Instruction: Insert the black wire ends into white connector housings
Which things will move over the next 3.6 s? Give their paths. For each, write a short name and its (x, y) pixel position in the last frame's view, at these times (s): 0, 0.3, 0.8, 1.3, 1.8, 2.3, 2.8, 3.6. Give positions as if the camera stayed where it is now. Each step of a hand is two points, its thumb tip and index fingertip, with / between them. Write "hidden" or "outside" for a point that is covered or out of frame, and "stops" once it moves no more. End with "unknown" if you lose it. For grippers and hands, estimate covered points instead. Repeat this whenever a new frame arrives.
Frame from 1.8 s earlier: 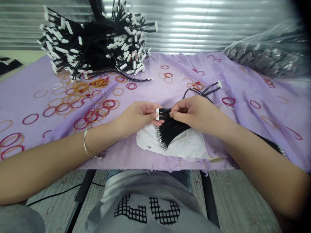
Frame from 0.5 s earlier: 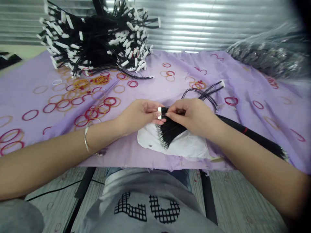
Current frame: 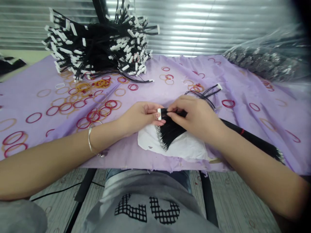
black wire harness with white connectors: (202, 96) (201, 96) (203, 95) (203, 96) (205, 96) (204, 96) (207, 94) (208, 83)
left hand: (163, 115)/(168, 111) (159, 113)/(165, 109) (161, 114)/(165, 110) (159, 114)/(164, 109) (158, 114)/(164, 109) (159, 114)/(164, 110) (161, 115)/(165, 111) (180, 162)/(185, 122)
right hand: (172, 113)/(171, 115) (173, 125)/(171, 127) (176, 116)/(175, 118) (173, 115)/(173, 118) (170, 129)/(168, 130) (173, 116)/(173, 119) (168, 114)/(168, 117) (227, 75)/(227, 75)

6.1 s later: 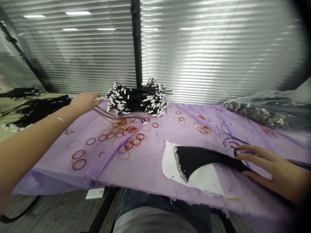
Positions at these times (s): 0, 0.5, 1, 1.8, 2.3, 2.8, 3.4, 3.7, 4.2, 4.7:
branched black wire harness with white connectors: (117, 117) (132, 100) (233, 138) (230, 138) stops
left hand: (104, 101)/(98, 102) (132, 76)/(139, 83) (185, 142)/(183, 139) (178, 145)/(177, 142) (180, 150)/(179, 146) (182, 151)/(182, 147) (184, 153)/(183, 149) stops

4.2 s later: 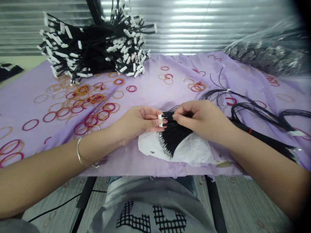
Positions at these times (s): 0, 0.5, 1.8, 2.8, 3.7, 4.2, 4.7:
left hand: (165, 124)/(165, 117) (166, 126)/(165, 118) (168, 131)/(168, 119) (169, 130)/(168, 120) (168, 130)/(167, 121) (168, 128)/(167, 119) (163, 122)/(165, 117)
right hand: (176, 118)/(178, 123) (177, 120)/(177, 124) (177, 121)/(177, 126) (172, 123)/(174, 128) (170, 124)/(172, 130) (173, 122)/(174, 120) (170, 126)/(168, 126)

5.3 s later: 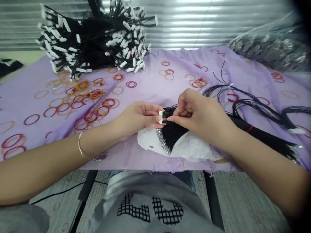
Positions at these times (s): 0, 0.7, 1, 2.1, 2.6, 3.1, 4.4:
left hand: (165, 123)/(166, 114) (166, 124)/(167, 114) (166, 125)/(167, 115) (160, 115)/(162, 110) (161, 116)/(164, 111) (162, 118)/(165, 113) (163, 119)/(164, 112)
right hand: (171, 120)/(181, 110) (171, 119)/(176, 106) (170, 119)/(173, 109) (173, 124)/(171, 125) (177, 120)/(176, 124) (177, 118)/(174, 123) (173, 118)/(169, 116)

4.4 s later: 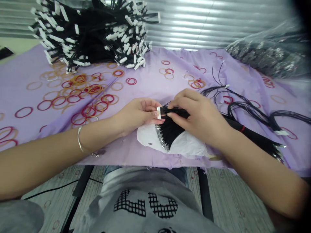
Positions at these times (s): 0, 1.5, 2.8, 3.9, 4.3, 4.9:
branched black wire harness with white connectors: (227, 87) (229, 87) (226, 88) (236, 85) (245, 91) (243, 94)
left hand: (163, 117)/(164, 110) (161, 113)/(164, 108) (161, 119)/(166, 111) (162, 111)/(172, 111) (167, 109)/(167, 107) (161, 107)/(161, 108)
right hand: (173, 115)/(169, 114) (175, 114)/(172, 117) (175, 118)/(175, 123) (177, 112)/(173, 97) (182, 104)/(178, 98) (174, 117)/(173, 119)

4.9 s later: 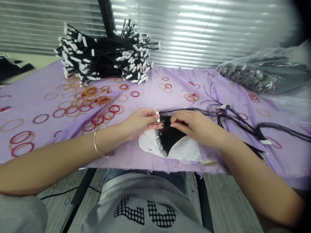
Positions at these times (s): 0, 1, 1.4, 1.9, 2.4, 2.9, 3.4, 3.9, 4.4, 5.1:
left hand: (161, 118)/(161, 118) (163, 125)/(166, 126) (164, 127)/(168, 127) (165, 126)/(168, 128) (165, 128)/(168, 128) (165, 124)/(169, 125) (166, 129)/(168, 130) (161, 117)/(163, 118) (164, 119)/(163, 120) (164, 122)/(167, 122)
right hand: (172, 126)/(171, 128) (176, 123)/(177, 126) (174, 124)/(175, 127) (174, 124)/(173, 127) (174, 124)/(173, 127) (171, 120)/(169, 122) (168, 123)/(168, 126) (169, 135)/(168, 135) (172, 127)/(170, 128) (173, 122)/(174, 126)

